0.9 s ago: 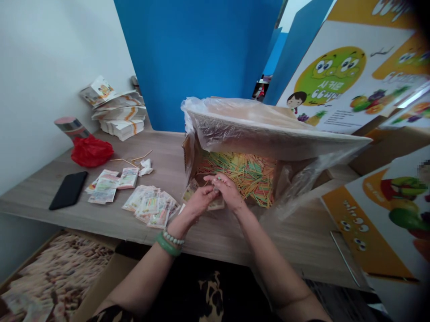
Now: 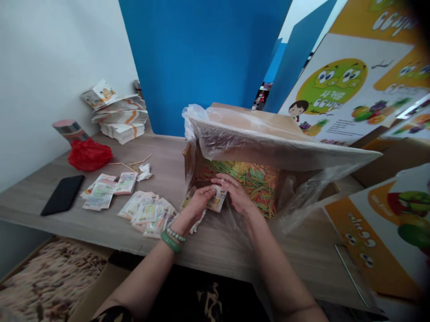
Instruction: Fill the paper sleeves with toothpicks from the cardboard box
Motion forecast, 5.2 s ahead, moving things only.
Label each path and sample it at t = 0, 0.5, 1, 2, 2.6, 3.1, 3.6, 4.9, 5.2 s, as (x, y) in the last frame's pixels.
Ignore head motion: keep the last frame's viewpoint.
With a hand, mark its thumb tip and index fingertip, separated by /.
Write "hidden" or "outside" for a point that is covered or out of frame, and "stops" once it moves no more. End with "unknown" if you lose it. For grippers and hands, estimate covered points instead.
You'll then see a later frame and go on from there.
stack of filled paper sleeves: (148, 213) (148, 213) (148, 213) (152, 214) (147, 211) (136, 226) (147, 221) outside outside
printed paper sleeve: (216, 199) (202, 229) (183, 233) hidden hidden hidden hidden hidden hidden
left hand: (220, 190)/(222, 191) (206, 215)/(211, 214) (180, 225)/(180, 234) (137, 213)/(141, 213) (144, 205)/(136, 205) (125, 238)/(129, 217) (146, 242)/(147, 213) outside outside
right hand: (220, 181)/(214, 178) (203, 211)/(197, 214) (191, 233)/(188, 228) (158, 238)/(154, 227) (149, 223)/(161, 216) (149, 230)/(154, 212) (146, 230)/(152, 208) outside outside

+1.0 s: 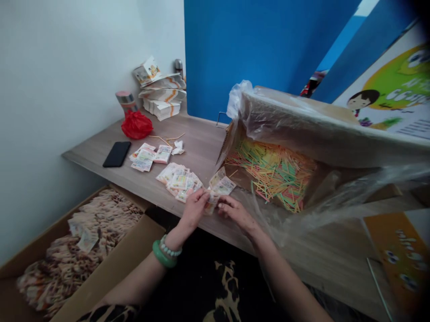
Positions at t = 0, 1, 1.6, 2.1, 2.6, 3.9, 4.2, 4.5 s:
stack of filled paper sleeves: (179, 181) (183, 182) (179, 180) (170, 188) (181, 186) (69, 258) (91, 248) (91, 250)
left hand: (210, 194)/(209, 202) (171, 178)/(174, 180) (177, 174)/(170, 173) (164, 194)/(166, 180) (180, 202)/(181, 180) (76, 268)/(78, 250) (94, 258)/(95, 250) (96, 257)/(100, 241)
right hand: (218, 204)/(214, 201) (187, 203)/(184, 193) (180, 189)/(189, 186) (180, 194)/(184, 182) (179, 193)/(185, 177) (76, 265)/(75, 256) (92, 258)/(87, 255) (97, 253)/(84, 253)

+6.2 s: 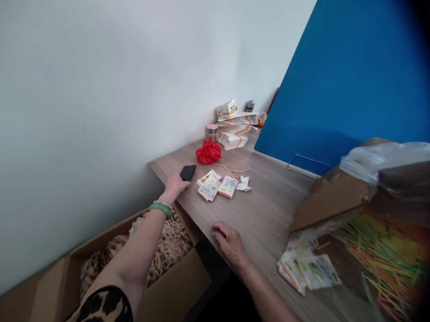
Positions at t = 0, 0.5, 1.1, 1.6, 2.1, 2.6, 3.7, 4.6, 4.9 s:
black smartphone: (187, 174) (209, 230) (234, 311) outside outside outside outside (245, 295) (228, 279)
left hand: (191, 182)/(182, 176) (215, 254)/(195, 227) (232, 294)/(263, 272) unknown
right hand: (217, 233)/(211, 234) (213, 243)/(217, 219) outside unknown

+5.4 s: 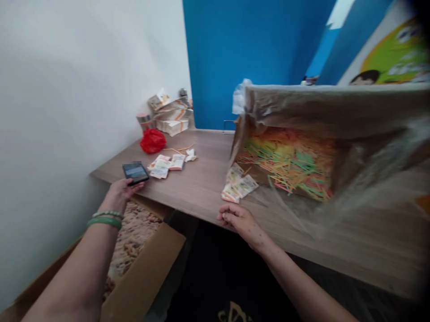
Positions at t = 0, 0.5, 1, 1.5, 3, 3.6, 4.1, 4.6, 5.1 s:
black smartphone: (136, 173) (146, 169) (151, 169) stops
printed paper sleeve: (247, 186) (250, 183) (259, 187) (292, 180) (282, 210) (287, 206) (288, 180) (265, 177) (271, 184)
small bunch of colored toothpicks: hidden hidden hidden hidden hidden (310, 155) (296, 169) (282, 181) (300, 178)
left hand: (136, 182)/(138, 175) (158, 175)/(157, 171) (247, 187)/(242, 196) (275, 187)/(269, 186) (278, 218)/(272, 220) (284, 216)/(274, 219) (279, 186)/(282, 183) (266, 180)/(263, 178) (267, 187)/(265, 187)
right hand: (224, 216)/(221, 215) (252, 196)/(241, 189) (258, 192)/(248, 189) (279, 194)/(267, 194) (294, 169)/(291, 166) (304, 158)/(298, 159) (265, 186)/(260, 182) (277, 178)/(273, 177) (296, 177)/(289, 176)

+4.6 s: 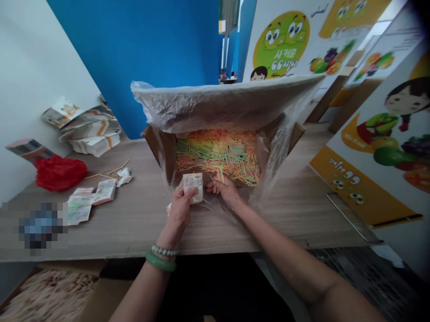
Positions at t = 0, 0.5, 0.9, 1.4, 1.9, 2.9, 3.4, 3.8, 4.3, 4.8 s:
printed paper sleeve: (193, 187) (196, 196) (219, 193) (188, 188) (216, 237) (202, 161) (209, 185) (207, 207) (205, 209) (203, 200)
small bunch of colored toothpicks: (219, 180) (230, 173) (228, 178) (226, 184) (207, 195) (224, 174) (217, 195) (217, 193) (216, 190) (222, 185)
left hand: (198, 187)/(198, 184) (199, 196)/(200, 194) (216, 196)/(221, 193) (193, 190)/(193, 187) (204, 239)/(210, 238) (205, 165)/(203, 166) (206, 187)/(209, 184) (208, 208)/(208, 204) (208, 206)/(207, 203) (206, 200)/(207, 193)
right hand: (214, 179)/(211, 178) (226, 174)/(221, 174) (207, 199)/(204, 191) (221, 184)/(221, 187) (211, 201)/(210, 201) (219, 171)/(221, 175) (207, 192)/(202, 188) (203, 200)/(205, 199) (211, 189)/(213, 189) (217, 185)/(217, 178)

